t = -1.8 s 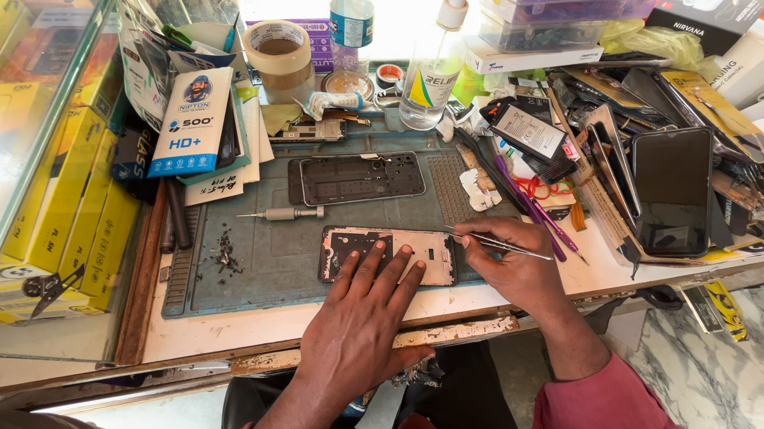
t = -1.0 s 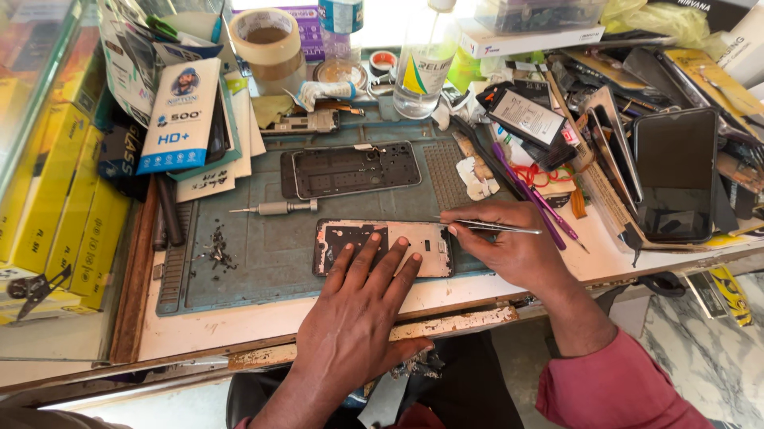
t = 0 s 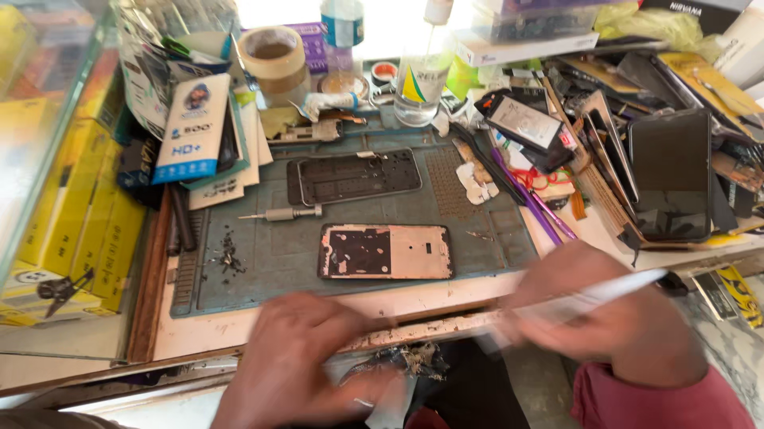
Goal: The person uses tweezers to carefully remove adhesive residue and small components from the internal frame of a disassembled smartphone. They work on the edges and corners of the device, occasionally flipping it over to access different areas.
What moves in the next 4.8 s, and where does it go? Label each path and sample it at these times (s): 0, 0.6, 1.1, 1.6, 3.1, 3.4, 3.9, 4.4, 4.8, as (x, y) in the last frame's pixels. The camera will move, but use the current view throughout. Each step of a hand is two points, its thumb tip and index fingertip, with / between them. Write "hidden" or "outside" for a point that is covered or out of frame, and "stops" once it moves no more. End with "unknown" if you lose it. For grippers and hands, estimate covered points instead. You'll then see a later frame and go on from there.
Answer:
metal tweezers: (579, 300) (495, 217) (491, 197) (446, 171) (446, 187) stops
left hand: (389, 379)/(383, 311) (447, 360)/(428, 256) (442, 352)/(430, 254) (443, 349)/(429, 254) (445, 352)/(422, 259) (447, 356)/(426, 262) (426, 362)/(354, 223) (465, 360)/(459, 311) (462, 364)/(459, 316)
right hand: (533, 310)/(520, 303) (462, 228)/(453, 220) (456, 209)/(447, 198) (452, 199)/(460, 182) (480, 243)/(490, 233) (477, 245)/(488, 243) (475, 242)/(481, 245) (479, 238)/(486, 240) (476, 234)/(481, 236)

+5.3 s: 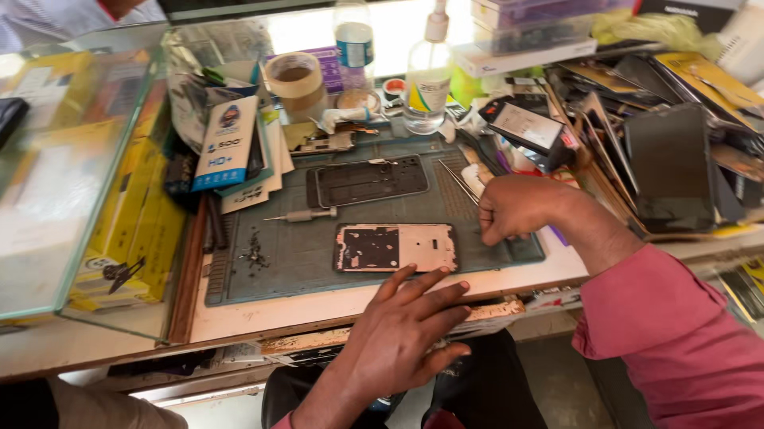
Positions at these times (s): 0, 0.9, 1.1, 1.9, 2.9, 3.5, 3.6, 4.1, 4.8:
small thin metal piece: (449, 236) (377, 230) (371, 227) hidden hidden hidden hidden hidden (451, 231)
left hand: (464, 356)/(463, 315) (455, 347)/(423, 258) (454, 347)/(423, 259) (451, 347)/(421, 260) (452, 347)/(424, 257) stops
right hand: (491, 244)/(501, 239) (391, 230)/(380, 221) (383, 231)/(375, 224) (371, 233)/(366, 227) (428, 229)/(427, 227) (462, 229)/(458, 226) (458, 231)/(455, 227) (455, 234)/(451, 230) (459, 231)/(457, 228)

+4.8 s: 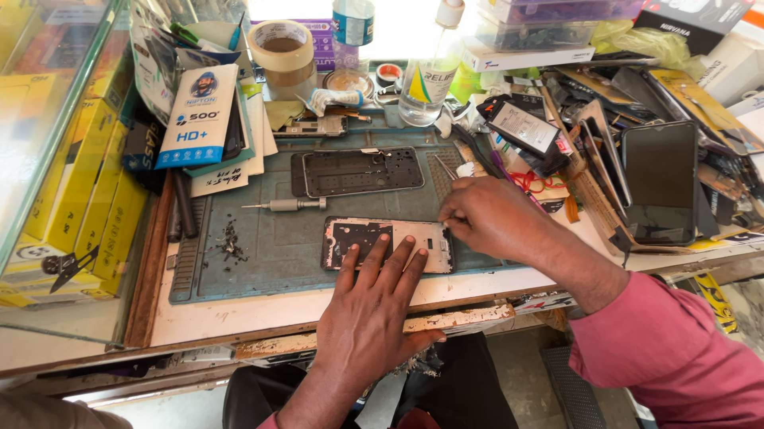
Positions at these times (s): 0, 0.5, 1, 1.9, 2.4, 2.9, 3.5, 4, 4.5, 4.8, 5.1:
right hand: (451, 225)/(448, 221) (449, 226)/(446, 221) (444, 224)/(442, 220) (448, 225)/(444, 220) (442, 215)/(438, 209) (439, 226)/(438, 221) (441, 220)/(447, 214) (433, 205)/(436, 202) (415, 215)/(404, 198) (405, 214)/(400, 206) (391, 216)/(377, 208)

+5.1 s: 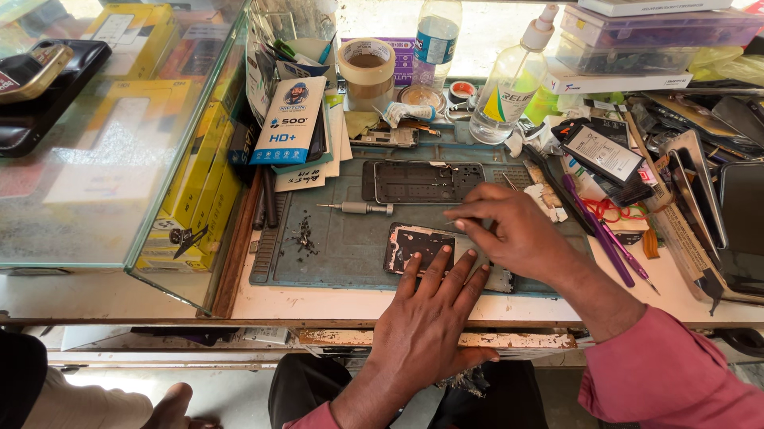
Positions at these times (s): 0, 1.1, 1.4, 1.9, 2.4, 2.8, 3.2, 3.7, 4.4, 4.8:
right hand: (460, 226)/(447, 216) (419, 228)/(412, 220) (436, 231)/(430, 222) (457, 234)/(451, 226) (444, 231)/(438, 225) (454, 234)/(449, 226) (446, 238)/(440, 230) stops

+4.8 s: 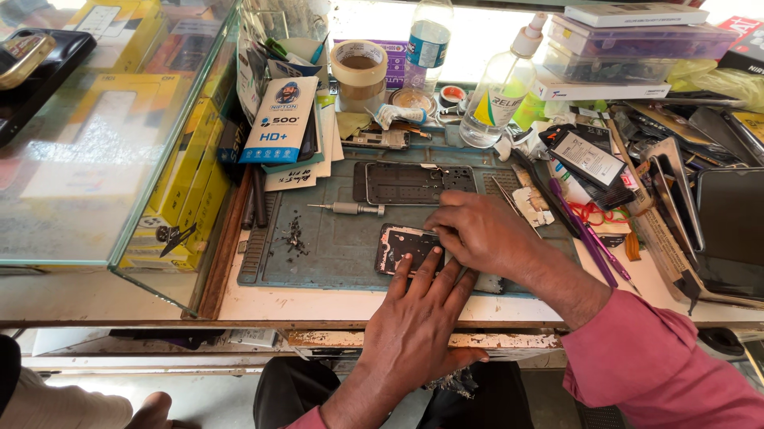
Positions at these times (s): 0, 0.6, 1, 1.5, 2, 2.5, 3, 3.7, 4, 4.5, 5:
metal tweezers: (513, 205) (513, 205) (513, 205) (513, 205) (513, 205) (513, 205) (513, 205) (513, 205) (513, 205) (513, 205) (529, 195)
right hand: (438, 234)/(432, 228) (438, 232)/(432, 224) (443, 229)/(437, 225) (445, 234)/(439, 226) (445, 239)/(433, 230) (449, 239)/(436, 231) (445, 239)/(433, 230) (445, 239)/(433, 228) (448, 231)/(437, 223) (485, 216)/(475, 205) (523, 217)/(529, 208)

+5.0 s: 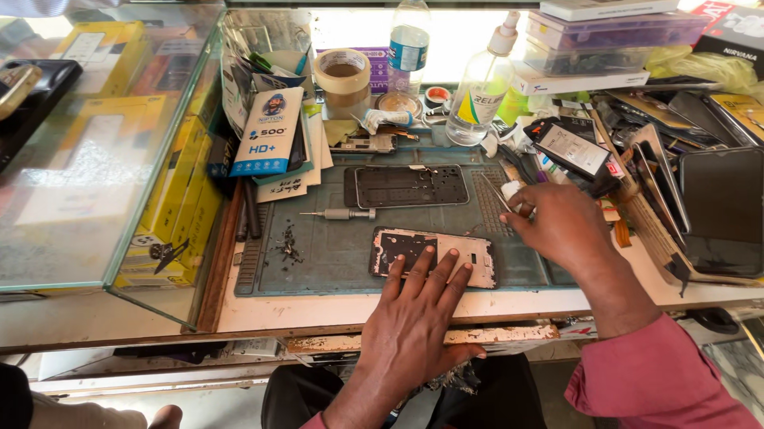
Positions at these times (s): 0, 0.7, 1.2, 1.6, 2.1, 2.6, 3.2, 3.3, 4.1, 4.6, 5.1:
metal tweezers: (499, 199) (468, 219) (463, 221) (466, 224) (469, 231) (461, 229) (459, 239) (459, 244) (470, 236) (472, 239) (471, 243)
right hand: (509, 216)/(514, 207) (447, 232)/(444, 215) (454, 243)/(449, 231) (453, 245)/(448, 230) (448, 247)/(441, 231) (446, 247)/(443, 233) (442, 248)/(439, 236) stops

